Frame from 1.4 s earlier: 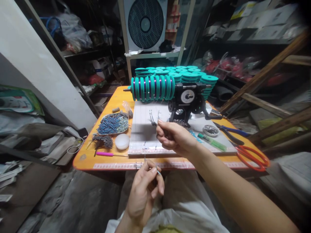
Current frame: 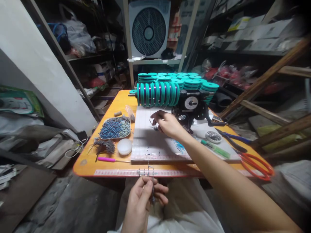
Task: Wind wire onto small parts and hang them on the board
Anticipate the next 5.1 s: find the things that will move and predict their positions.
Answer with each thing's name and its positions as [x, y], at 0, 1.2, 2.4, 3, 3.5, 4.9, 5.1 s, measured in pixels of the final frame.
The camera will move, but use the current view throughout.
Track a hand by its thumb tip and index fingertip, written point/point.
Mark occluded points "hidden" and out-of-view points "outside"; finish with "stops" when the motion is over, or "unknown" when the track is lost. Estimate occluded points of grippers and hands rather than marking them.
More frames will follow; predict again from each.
small fishing rig with dark sinker and blue sleeve: [153, 190] hidden [157, 179] stops
small fishing rig with dark sinker and blue sleeve: [155, 126] [169, 171] [162, 227] outside outside [167, 194] [167, 207]
left hand: [154, 180]/[155, 184] [168, 174]/[179, 189] [157, 216]/outside [159, 229]/outside unknown
right hand: [155, 115]/[151, 119] [164, 137]/[154, 150] [165, 145]/[166, 159] [166, 145]/[166, 159] [166, 145]/[156, 156] [168, 126]/[175, 140] [168, 127]/[176, 140]

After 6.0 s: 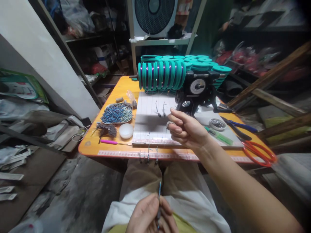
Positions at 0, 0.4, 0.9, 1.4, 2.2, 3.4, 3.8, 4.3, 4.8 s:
small fishing rig with dark sinker and blue sleeve: [159, 202] [160, 198] [167, 158] [173, 125] [164, 190] hidden [171, 131] [170, 174] [171, 188]
left hand: [157, 193]/[166, 211] [156, 192]/[162, 204] [161, 171]/[166, 162] [176, 126]/[177, 136] [163, 169]/[167, 182] [174, 122]/[178, 128] [171, 125]/[174, 133] [170, 158]/[174, 170] [169, 170]/[174, 180]
right hand: [171, 111]/[177, 125] [172, 110]/[178, 124] [176, 107]/[183, 123] [177, 108]/[182, 123] [173, 111]/[179, 125] [175, 115]/[161, 121] [174, 106]/[167, 118] [173, 102]/[177, 117] [175, 102]/[177, 117]

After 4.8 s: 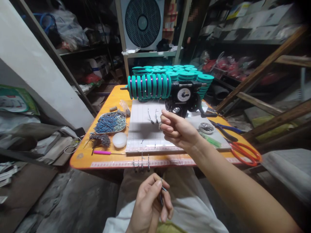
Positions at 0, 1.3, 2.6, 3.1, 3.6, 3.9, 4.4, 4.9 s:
small fishing rig with dark sinker and blue sleeve: [161, 197] [147, 178] hidden hidden [148, 169] stops
small fishing rig with dark sinker and blue sleeve: [152, 121] [151, 120] [164, 147] [161, 168] [158, 210] [158, 216] [158, 194] [163, 154]
left hand: [161, 178]/[166, 188] [147, 183]/[146, 173] [171, 152]/[171, 148] [157, 160]/[165, 179] [156, 195]/[164, 217] [156, 200]/[164, 222] [155, 183]/[166, 179] [163, 145]/[168, 156]
right hand: [163, 111]/[166, 125] [147, 109]/[146, 113] [171, 109]/[158, 122] [161, 132]/[152, 147] [162, 134]/[162, 147] [162, 134]/[162, 147] [160, 135]/[153, 142] [164, 129]/[154, 130]

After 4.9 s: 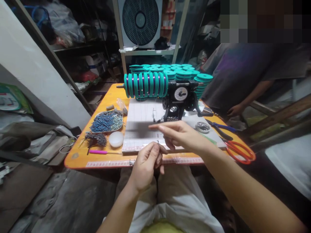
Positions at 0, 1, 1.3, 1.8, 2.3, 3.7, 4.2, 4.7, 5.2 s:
small fishing rig with dark sinker and blue sleeve: [159, 153] [155, 206] [157, 200] [153, 203] [152, 207] [155, 190] [156, 191] [157, 192] [158, 193]
left hand: [159, 144]/[163, 155] [155, 181]/[165, 200] [155, 188]/[170, 199] [150, 197]/[160, 215] [151, 198]/[163, 211] [156, 187]/[160, 188] [160, 135]/[166, 145] [158, 151]/[164, 164] [156, 170]/[163, 186]
right hand: [159, 128]/[150, 130] [159, 120]/[166, 134] [160, 119]/[163, 132] [153, 190]/[150, 192] [155, 200]/[150, 196] [158, 184]/[158, 187] [172, 126]/[161, 125] [160, 115]/[165, 129] [161, 114]/[164, 130]

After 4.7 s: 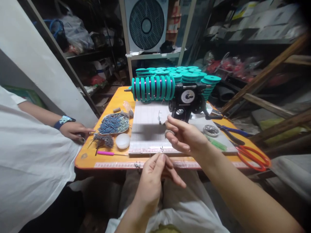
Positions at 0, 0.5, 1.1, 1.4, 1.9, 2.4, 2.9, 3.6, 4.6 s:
small fishing rig with dark sinker and blue sleeve: [165, 195] [166, 197] [165, 191] [165, 193] [164, 189] [169, 187] [179, 184] hidden [162, 176]
left hand: [166, 154]/[173, 168] [164, 173]/[172, 190] [164, 175]/[166, 181] [164, 178]/[166, 184] [166, 182]/[168, 185] [168, 177]/[171, 185] [163, 138]/[169, 134] [168, 146]/[175, 160] [160, 170]/[163, 172]
right hand: [168, 118]/[173, 132] [168, 117]/[172, 132] [170, 116]/[173, 132] [166, 136]/[156, 143] [166, 177]/[162, 179] [175, 174]/[171, 179] [180, 172]/[178, 176] [165, 112]/[172, 127] [162, 146]/[155, 151]

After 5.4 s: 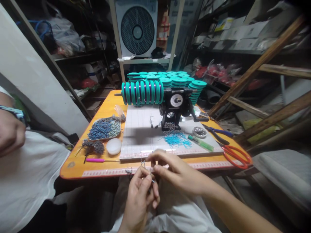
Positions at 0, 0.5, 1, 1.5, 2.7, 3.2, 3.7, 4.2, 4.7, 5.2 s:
small fishing rig with dark sinker and blue sleeve: [153, 179] [146, 183] [141, 177] hidden [141, 177] hidden hidden hidden [147, 176] [147, 176]
small fishing rig with dark sinker and blue sleeve: [152, 125] [147, 125] [144, 125] [148, 126] [147, 124] [158, 139] [160, 163] [159, 181] [158, 216] outside
left hand: [153, 172]/[151, 180] [146, 175]/[148, 183] [143, 175]/[145, 172] [143, 171]/[146, 169] [145, 174]/[150, 168] [164, 149]/[150, 135] [159, 159]/[168, 161] [157, 175]/[166, 192] [154, 203]/[165, 229] [152, 224]/outside
right hand: [155, 163]/[150, 157] [143, 115]/[148, 111] [141, 119]/[143, 120] [146, 120]/[156, 113] [150, 115]/[147, 119] [166, 107]/[162, 114] [163, 128]/[150, 134] [158, 147]/[152, 162] [158, 152]/[161, 165] [158, 151]/[161, 163]

